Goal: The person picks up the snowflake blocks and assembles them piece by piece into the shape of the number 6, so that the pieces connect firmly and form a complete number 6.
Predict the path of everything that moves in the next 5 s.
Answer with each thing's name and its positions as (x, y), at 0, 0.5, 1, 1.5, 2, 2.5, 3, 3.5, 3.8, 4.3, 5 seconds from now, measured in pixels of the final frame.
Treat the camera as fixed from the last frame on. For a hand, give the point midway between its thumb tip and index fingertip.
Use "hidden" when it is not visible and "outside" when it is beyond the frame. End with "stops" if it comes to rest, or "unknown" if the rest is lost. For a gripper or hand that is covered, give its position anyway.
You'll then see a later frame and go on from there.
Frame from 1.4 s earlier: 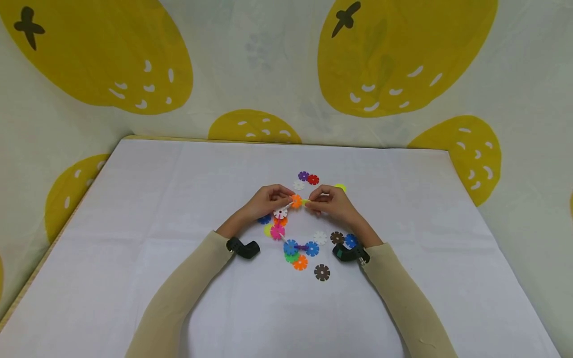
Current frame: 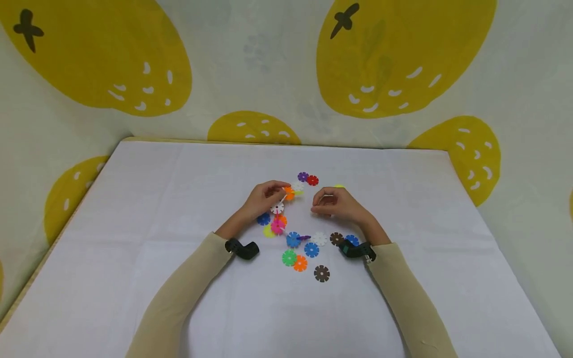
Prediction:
curved chain of joined snowflake blocks: (278, 208) (276, 207) (276, 208) (277, 209) (278, 210) (278, 211) (276, 211) (277, 211) (274, 214) (269, 227) (270, 229)
neon yellow snowflake block: (298, 193) (296, 190) (296, 191) (298, 193) (299, 195) (301, 196) (300, 197) (300, 197) (297, 196) (287, 205) (286, 205)
white snowflake block: (320, 239) (320, 239) (319, 237) (318, 225) (313, 204) (312, 196) (308, 198) (307, 198) (304, 195) (296, 201) (295, 201)
right hand: (319, 209) (323, 233) (325, 238) (324, 223) (321, 201) (320, 193) (317, 195) (315, 192) (314, 192) (308, 199) (321, 196)

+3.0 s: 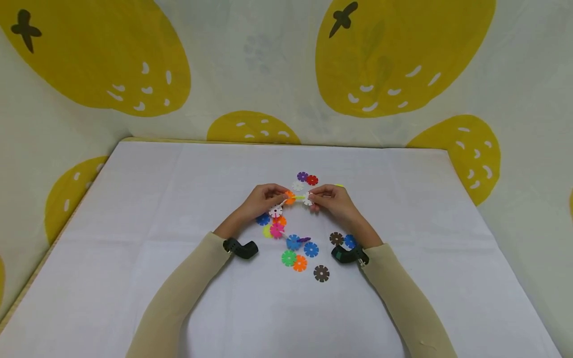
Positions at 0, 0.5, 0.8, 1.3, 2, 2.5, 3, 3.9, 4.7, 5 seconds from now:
curved chain of joined snowflake blocks: (276, 211) (277, 211) (273, 214) (268, 227) stops
neon yellow snowflake block: (299, 197) (300, 197) (296, 196) (286, 205) stops
white snowflake block: (308, 198) (307, 198) (303, 195) (295, 201) stops
neon yellow snowflake block: (340, 186) (340, 186) (340, 186) (340, 186) (340, 186) (340, 186) (339, 187) (335, 191) (309, 200) (303, 203)
right hand: (316, 195) (315, 192) (314, 192) (308, 199) (320, 195) (340, 187) (344, 187) (341, 188) (318, 200) (312, 204)

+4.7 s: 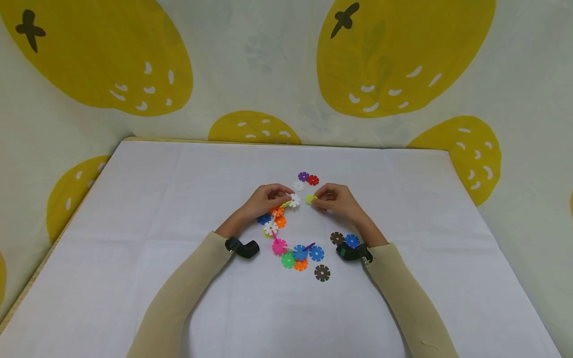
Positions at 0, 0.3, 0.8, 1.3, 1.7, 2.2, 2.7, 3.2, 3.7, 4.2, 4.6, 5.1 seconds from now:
neon yellow snowflake block: (286, 205) (286, 205) (285, 206) (286, 204) (284, 203) (279, 197) (278, 195) (280, 198) (280, 198) stops
white snowflake block: (295, 201) (295, 200) (293, 201) (294, 199) (291, 197) (286, 190) (284, 188) (287, 191) (288, 192) stops
neon yellow snowflake block: (311, 199) (305, 202) (303, 202) (302, 199) (301, 198) (296, 189) (293, 185) (296, 189) (297, 191) (299, 193) stops
purple snowflake block: (351, 213) (351, 213) (351, 213) (351, 213) (351, 213) (351, 213) (351, 213) (349, 211) (343, 206) (327, 202) (317, 197) (310, 197)
left hand: (297, 196) (297, 197) (296, 198) (297, 196) (296, 193) (290, 186) (288, 184) (291, 187) (292, 189) stops
right hand: (319, 200) (313, 204) (311, 204) (309, 202) (314, 200) (329, 200) (347, 209) (352, 213) (347, 205) (332, 198) (326, 194) (319, 194)

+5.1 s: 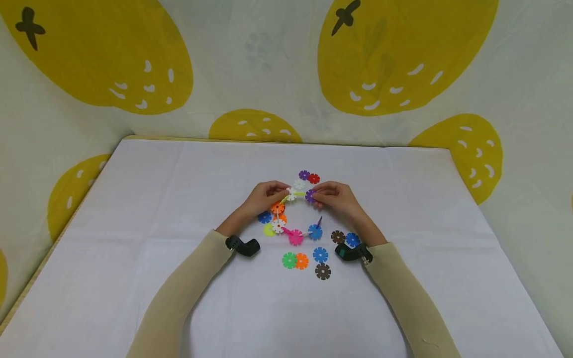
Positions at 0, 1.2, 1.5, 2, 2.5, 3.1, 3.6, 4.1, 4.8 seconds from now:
purple snowflake block: (311, 196) (309, 197) (307, 196) (304, 196) (304, 196) (304, 196) (302, 194) stops
brown snowflake block: (338, 237) (338, 237) (338, 237) (338, 237) (338, 237) (335, 234) (332, 230) (328, 223) (327, 215)
right hand: (319, 193) (316, 193) (316, 192) (323, 200) (334, 218) (336, 224) (339, 228) (337, 221) (335, 214)

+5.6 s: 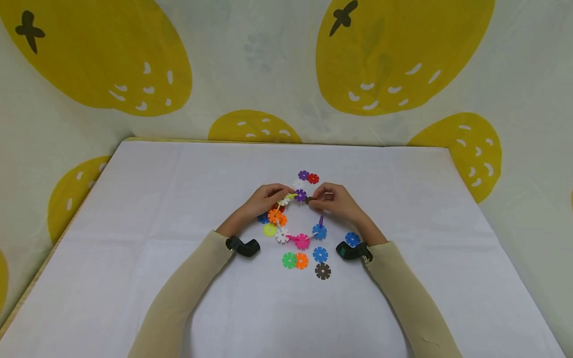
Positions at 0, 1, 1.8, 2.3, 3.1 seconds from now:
right hand: (318, 202) (315, 201) (313, 202) (311, 205) (332, 212)

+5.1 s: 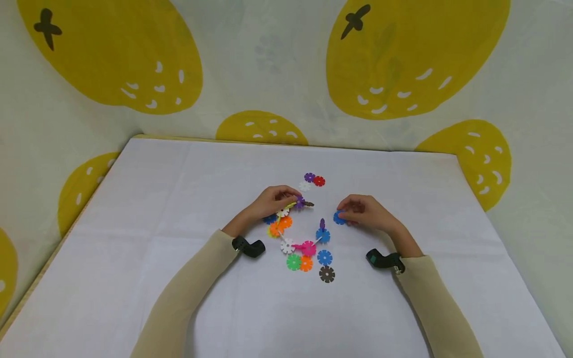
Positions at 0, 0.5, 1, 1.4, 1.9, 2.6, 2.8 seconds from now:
blue snowflake block: (339, 217) (327, 211) (318, 210) (315, 210) (315, 209) (308, 213) (308, 209)
right hand: (345, 215) (334, 207) (326, 205) (323, 204) (321, 203) (314, 204) (311, 202)

